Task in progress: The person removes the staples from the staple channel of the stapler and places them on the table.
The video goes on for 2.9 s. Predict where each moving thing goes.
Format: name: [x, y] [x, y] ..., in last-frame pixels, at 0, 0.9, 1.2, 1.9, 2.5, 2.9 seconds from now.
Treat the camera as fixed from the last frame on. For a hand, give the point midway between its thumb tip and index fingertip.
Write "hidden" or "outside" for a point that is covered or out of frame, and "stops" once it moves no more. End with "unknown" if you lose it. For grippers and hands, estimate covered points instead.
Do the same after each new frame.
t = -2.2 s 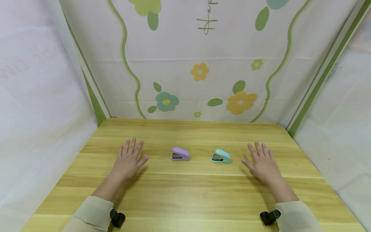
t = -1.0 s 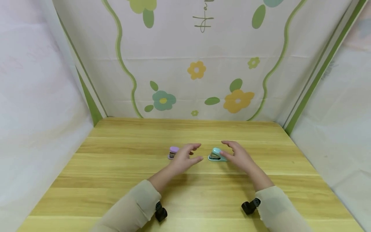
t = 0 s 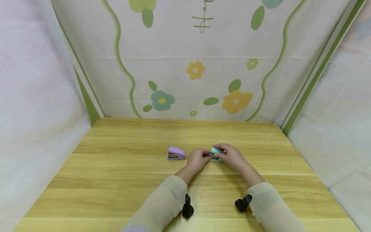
mint green mini stapler: [216, 155] [218, 155] [219, 155] [223, 155] stops
right hand: [214, 151] [218, 148] [222, 147] [237, 148] [240, 151] [243, 148]

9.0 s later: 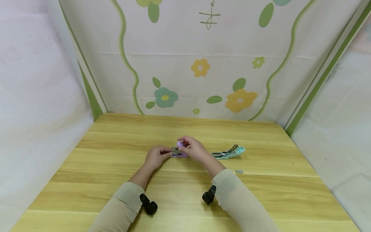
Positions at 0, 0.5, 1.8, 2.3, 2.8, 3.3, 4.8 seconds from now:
silver strip of staples: hidden hidden hidden hidden hidden [175, 153] [179, 168]
right hand: [177, 145] [187, 144] [199, 147] [184, 153] [177, 155] [175, 154] [179, 168]

